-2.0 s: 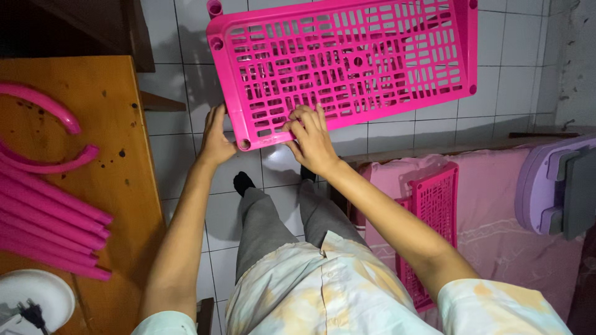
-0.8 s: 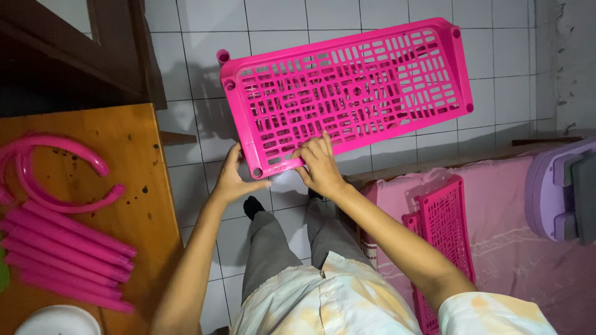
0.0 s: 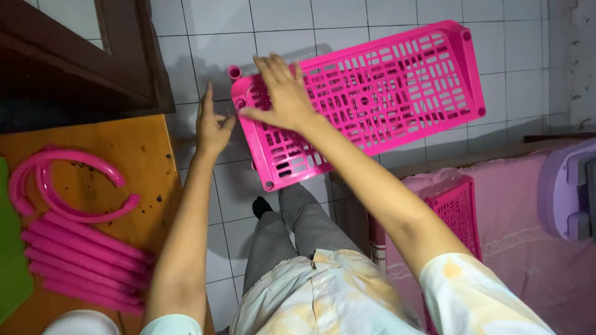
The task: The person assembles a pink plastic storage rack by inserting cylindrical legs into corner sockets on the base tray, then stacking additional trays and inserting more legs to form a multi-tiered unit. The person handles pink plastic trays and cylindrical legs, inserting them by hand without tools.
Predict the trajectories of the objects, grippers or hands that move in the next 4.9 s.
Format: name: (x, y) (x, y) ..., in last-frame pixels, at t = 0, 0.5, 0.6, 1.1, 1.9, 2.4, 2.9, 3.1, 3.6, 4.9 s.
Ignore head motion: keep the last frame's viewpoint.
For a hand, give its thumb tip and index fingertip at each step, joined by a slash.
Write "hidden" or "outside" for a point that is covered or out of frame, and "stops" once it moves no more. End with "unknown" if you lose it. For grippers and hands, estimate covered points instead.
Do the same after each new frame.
pink perforated plastic tray: (359, 104) (361, 117) (361, 118) (360, 120) (357, 118) (355, 118) (354, 116) (354, 105) (351, 93) (354, 94)
left hand: (232, 119)/(208, 84) (238, 122)/(233, 78) (238, 121)/(235, 80) (247, 119)/(234, 88) (238, 124)/(231, 106) (235, 120)/(229, 108) (232, 119)/(229, 106) (230, 123)/(232, 113) (252, 170)/(239, 148) (262, 169)/(256, 160)
right hand: (243, 113)/(257, 57) (233, 131)/(235, 66) (233, 130)/(234, 67) (238, 137)/(232, 78) (234, 118)/(228, 68) (230, 111)/(227, 66) (229, 99)/(232, 51) (237, 92)/(241, 53) (278, 177)/(263, 164) (279, 171)/(274, 167)

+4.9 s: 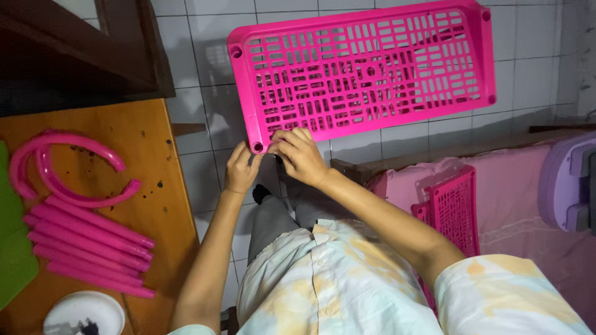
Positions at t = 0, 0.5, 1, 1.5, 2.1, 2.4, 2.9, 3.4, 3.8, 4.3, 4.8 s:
pink perforated plastic tray: (364, 73) (362, 71) (362, 72) (362, 68) (355, 77) (347, 77) (332, 85) (326, 82) (324, 86) (331, 86) (331, 86)
pink cylindrical plastic leg: (100, 280) (100, 280) (100, 280) (100, 280) (100, 280) (100, 280) (100, 280) (100, 280) (100, 280) (100, 280) outside
pink cylindrical plastic leg: (88, 266) (88, 266) (88, 266) (88, 266) (88, 266) (88, 266) (88, 266) (88, 266) (88, 266) (88, 266) outside
left hand: (262, 151)/(256, 142) (260, 150)/(249, 135) (262, 148)/(252, 133) (241, 141)/(238, 128) (284, 139)/(269, 113) (286, 137)/(269, 109) (278, 132)/(253, 109) (262, 136)/(234, 115) (143, 228)/(103, 224) (41, 324)/outside (70, 262)/(44, 280)
right hand: (278, 154)/(273, 149) (277, 153)/(268, 144) (276, 150)/(266, 135) (274, 150)/(263, 134) (419, 100)/(441, 78) (436, 101)/(464, 86) (447, 115)/(470, 97) (433, 120)/(459, 101) (294, 149)/(281, 131) (130, 273)/(101, 279) (106, 262)/(78, 265)

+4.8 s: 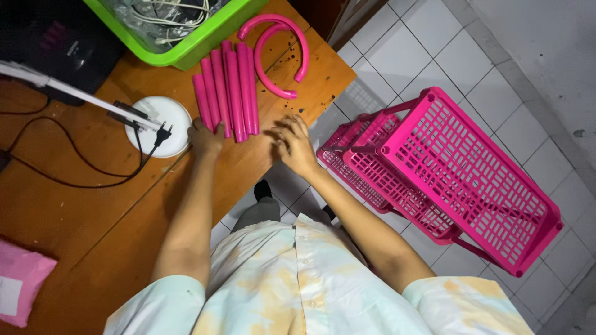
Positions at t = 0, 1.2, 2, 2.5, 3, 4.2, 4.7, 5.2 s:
pink cylindrical plastic leg: (204, 104) (346, 121) (495, 117) (476, 90) (480, 81) (421, 82) (430, 61) (430, 61)
pink cylindrical plastic leg: (211, 93) (326, 100) (430, 80) (442, 81) (451, 82) (441, 80) (464, 115) (520, 162)
left hand: (223, 124)/(198, 118) (320, 142)/(319, 127) (407, 101)/(394, 96) (406, 101)/(395, 104) (410, 100)/(402, 108) (399, 100)/(389, 107) (416, 133)/(409, 135) (449, 168)/(447, 167)
right hand: (281, 142)/(273, 129) (325, 142)/(314, 128) (440, 110)/(445, 106) (429, 93)/(433, 90) (434, 89)/(440, 81) (417, 95)/(427, 88) (429, 115)/(416, 112) (491, 167)/(486, 157)

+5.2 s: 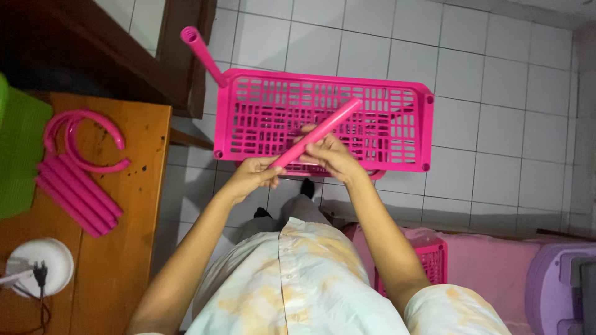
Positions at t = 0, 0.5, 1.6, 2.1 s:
pink cylindrical plastic leg: (316, 134) (450, 121) (479, 104) (469, 91)
left hand: (280, 169)/(286, 162) (352, 142)/(331, 114) (352, 147)/(327, 113) (351, 148)/(326, 114)
right hand: (310, 144)/(304, 134) (406, 112)/(414, 108) (438, 103)/(447, 97) (438, 103)/(445, 96)

